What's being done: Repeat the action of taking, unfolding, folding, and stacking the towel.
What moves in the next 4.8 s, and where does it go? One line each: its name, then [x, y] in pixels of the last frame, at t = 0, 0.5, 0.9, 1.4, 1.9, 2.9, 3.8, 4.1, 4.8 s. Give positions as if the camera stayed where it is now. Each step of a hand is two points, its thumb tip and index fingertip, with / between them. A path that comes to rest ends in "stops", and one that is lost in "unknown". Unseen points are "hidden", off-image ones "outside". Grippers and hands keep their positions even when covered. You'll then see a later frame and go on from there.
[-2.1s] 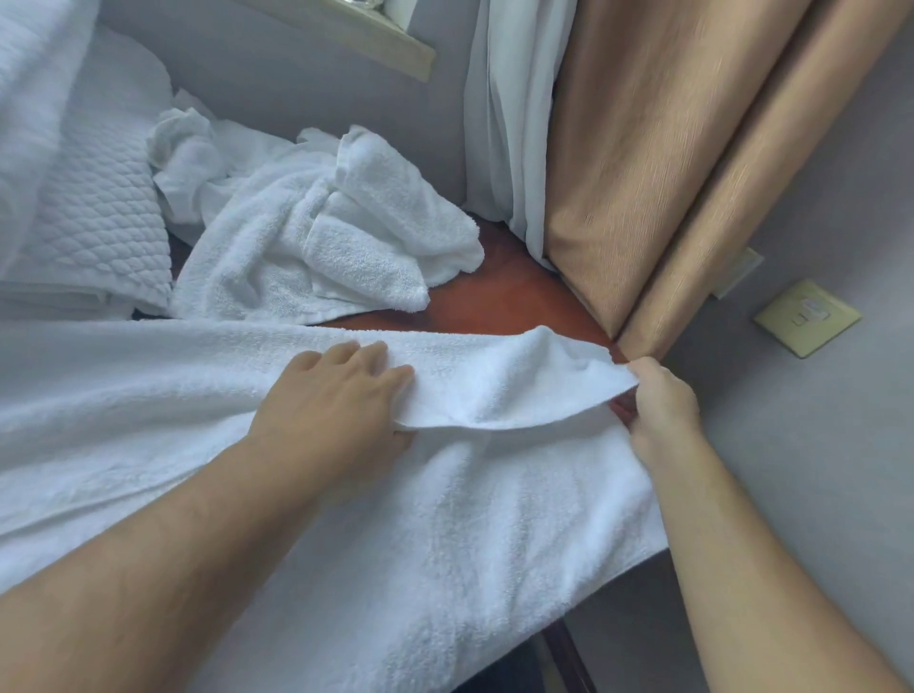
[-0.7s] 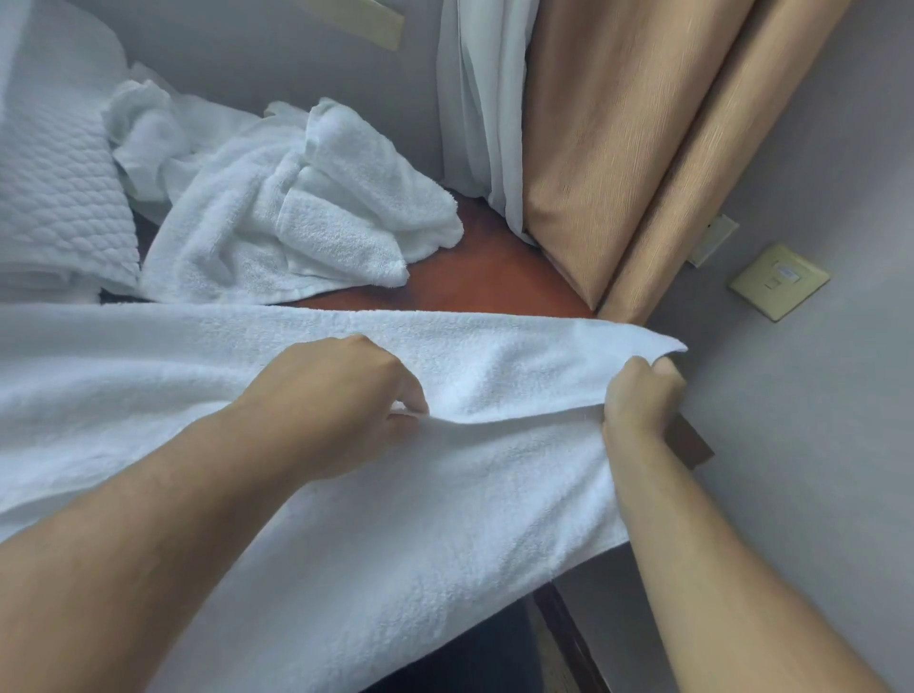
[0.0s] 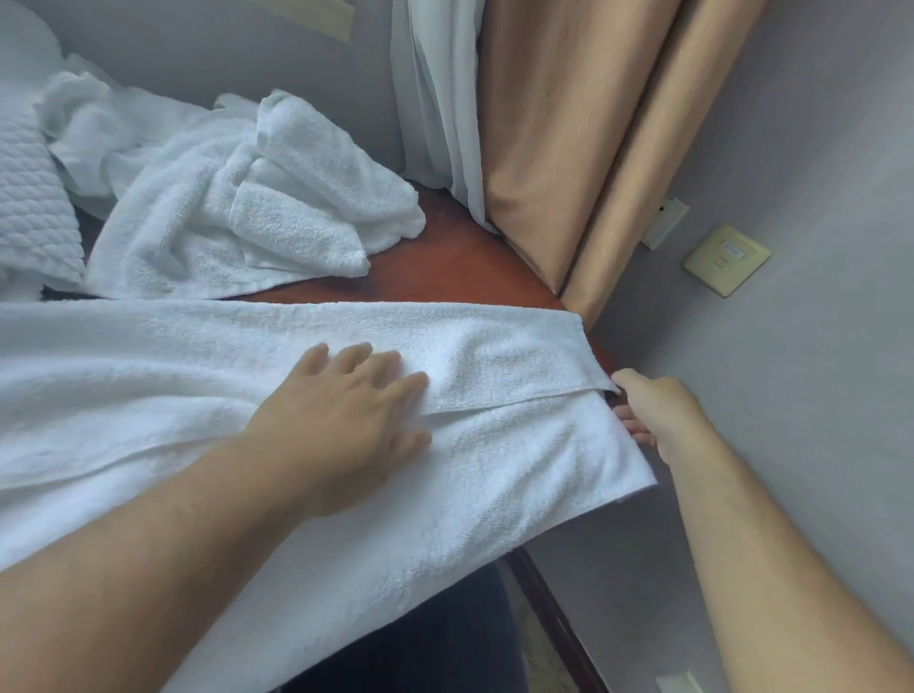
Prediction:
white towel with blue flower: [343, 517] [312, 511] [304, 509] [294, 528] [365, 420] [254, 384] [193, 536] [238, 549] [165, 416]
left hand: [432, 419]/[423, 378] [422, 441]/[411, 391] [425, 445]/[412, 386] [422, 428]/[407, 386] outside outside outside outside outside
right hand: [614, 380]/[612, 404] [597, 360]/[575, 369] [651, 385]/[657, 366] [525, 354]/[543, 339] [58, 481]/[81, 402] outside outside outside [148, 323]/[193, 352]

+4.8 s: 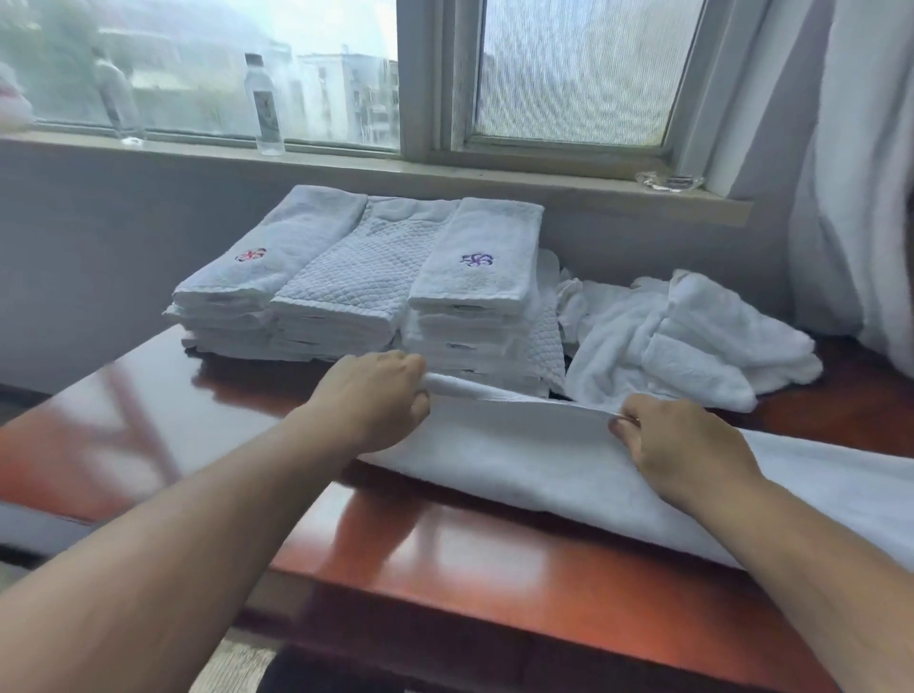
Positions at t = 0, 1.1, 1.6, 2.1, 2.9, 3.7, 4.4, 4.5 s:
white towel with blue flower: [614, 472] [608, 461] [727, 508] [694, 487] [631, 455] [619, 467] [592, 476] [593, 470]
left hand: [424, 386]/[408, 386] [824, 492]/[823, 482] [795, 432]/[777, 438] [709, 430]/[697, 406] [384, 395]/[378, 366] [370, 428]/[304, 385] [335, 437]/[348, 410] [332, 435]/[344, 407]
right hand: [611, 415]/[630, 438] outside outside outside [470, 423]/[466, 421] [459, 445]/[447, 428] [452, 476]/[445, 455] [442, 465]/[442, 456]

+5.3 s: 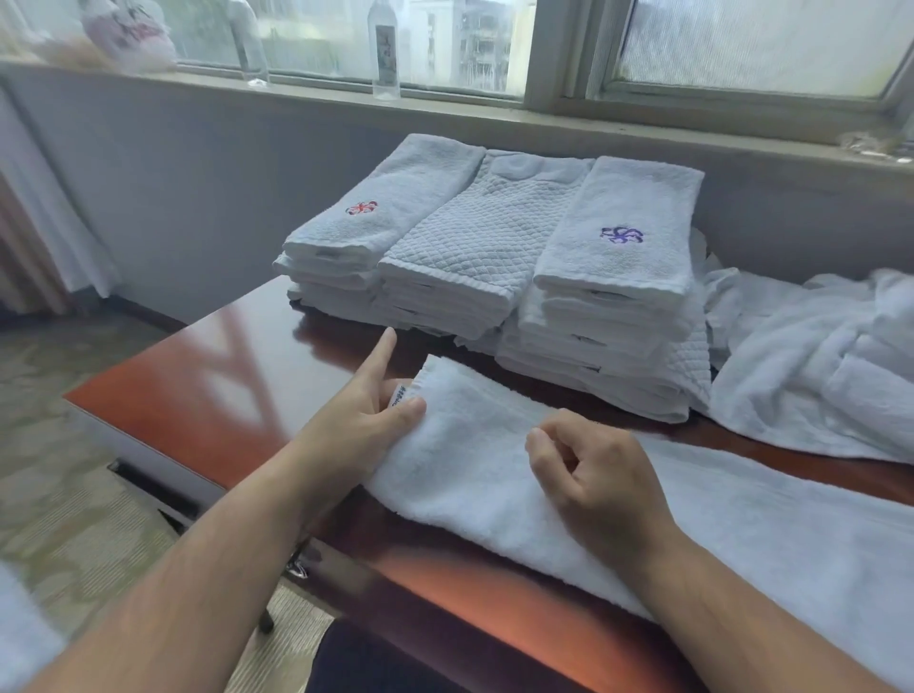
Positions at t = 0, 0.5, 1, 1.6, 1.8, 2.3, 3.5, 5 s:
white towel with blue flower: [707, 514] outside outside outside [912, 610] outside outside [860, 573]
left hand: [428, 395]/[387, 322] [681, 437]/[641, 342] [645, 384]/[675, 375] [581, 410]/[590, 371] [701, 447]/[708, 393] [904, 555]/outside [905, 551]/[864, 483] [756, 474]/[728, 418]
right hand: [537, 437]/[544, 471] [779, 396]/[629, 427] [788, 427]/[664, 448] [690, 471]/[672, 465] [892, 486]/[853, 475] outside outside outside

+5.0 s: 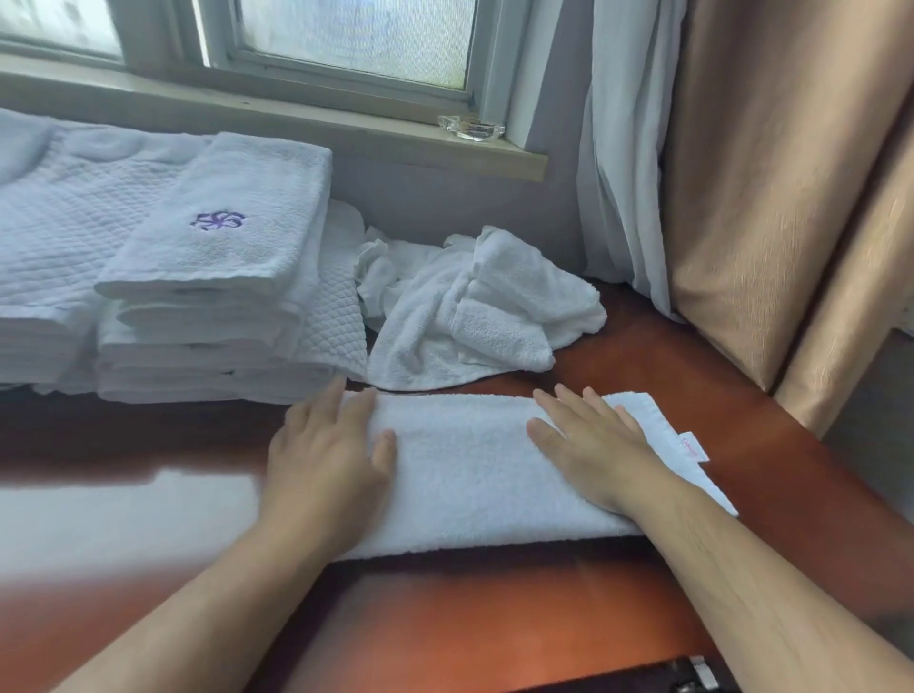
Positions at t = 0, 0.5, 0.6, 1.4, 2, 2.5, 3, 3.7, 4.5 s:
white towel with blue flower: [478, 472] [450, 494] [443, 492] [190, 430] outside [46, 146] [104, 219] [98, 210] [97, 200]
left hand: [391, 426]/[371, 382] [338, 431]/[312, 433] [330, 422]/[303, 426] [85, 235]/[51, 94] outside outside outside [76, 222]/outside [84, 223]/outside
right hand: [535, 420]/[537, 389] [498, 452]/[518, 414] [478, 448]/[505, 411] [151, 317]/[151, 276] outside outside [150, 138]/[179, 159] [100, 141]/[116, 132] [104, 163]/[141, 163]

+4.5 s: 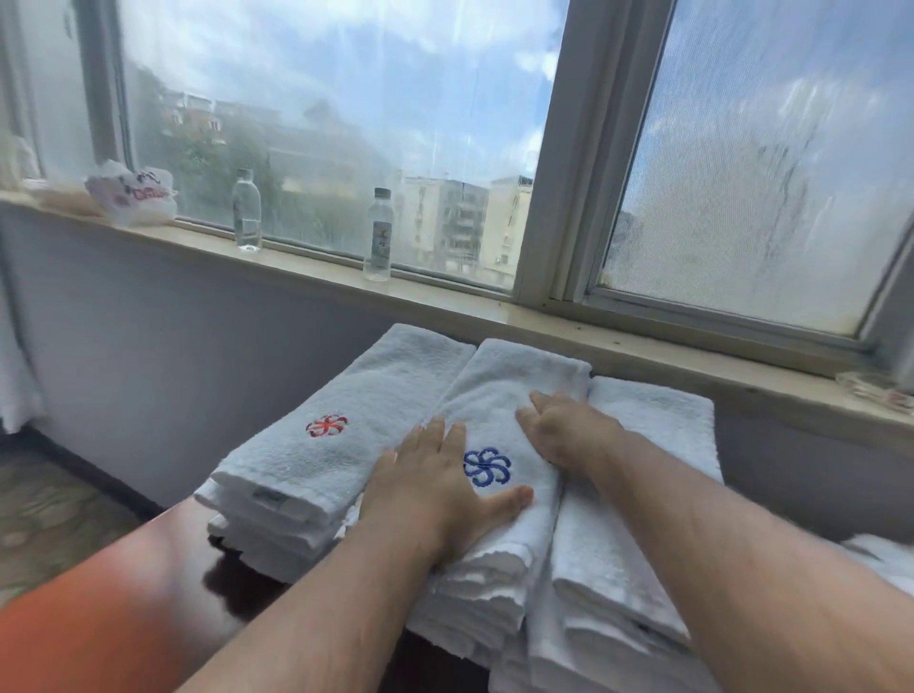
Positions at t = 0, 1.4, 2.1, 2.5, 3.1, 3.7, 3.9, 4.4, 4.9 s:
white towel with blue flower: [500, 429] [469, 400] stops
white towel with red flower: [883, 557] [883, 557] outside outside outside outside outside outside outside
left hand: [529, 488]/[458, 413] outside outside outside outside outside outside outside outside
right hand: [520, 402]/[532, 395] outside outside outside outside outside outside outside outside

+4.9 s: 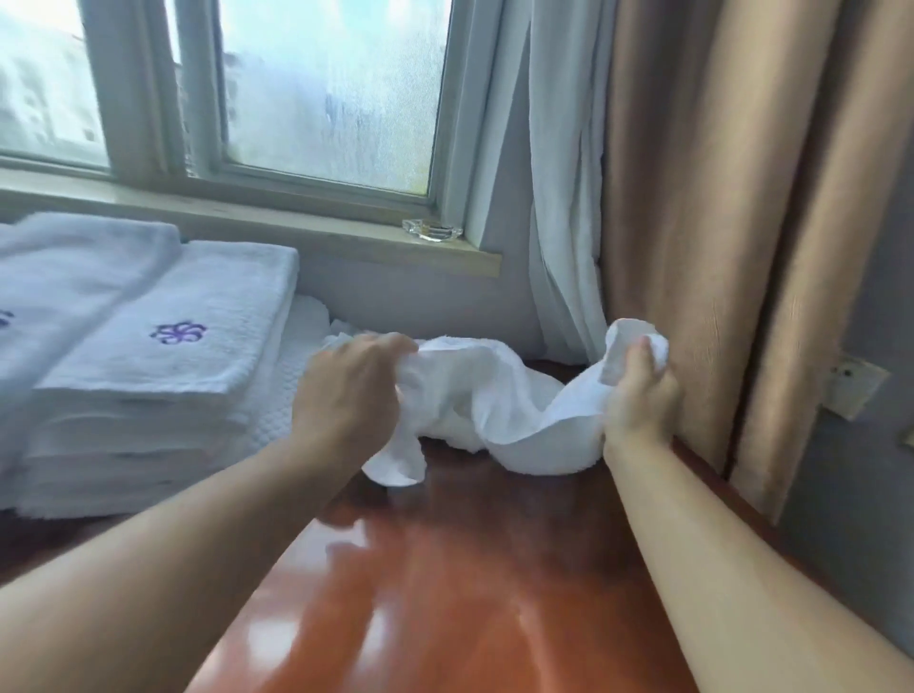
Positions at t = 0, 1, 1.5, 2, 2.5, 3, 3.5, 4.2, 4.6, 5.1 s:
white towel with red flower: [493, 407] [507, 524] [534, 583] [499, 608] [517, 607] [480, 636] [429, 648] [469, 649] [470, 621] [477, 596]
left hand: [381, 382]/[411, 351] [342, 525]/[286, 473] [291, 444]/[321, 455] [268, 492]/[317, 455] [190, 572]/[203, 561] [302, 559]/[264, 509] [288, 572]/[278, 542] [494, 620]/[489, 549] [451, 542]/[453, 489] [451, 539]/[451, 482]
right hand: [643, 340]/[616, 357] [471, 539]/[493, 576] [415, 576]/[410, 538] [379, 568]/[378, 517] [430, 555]/[418, 537] [469, 542]/[440, 525] [435, 576]/[396, 561] [579, 514]/[588, 503] [594, 502]/[623, 509] [612, 451]/[639, 469]

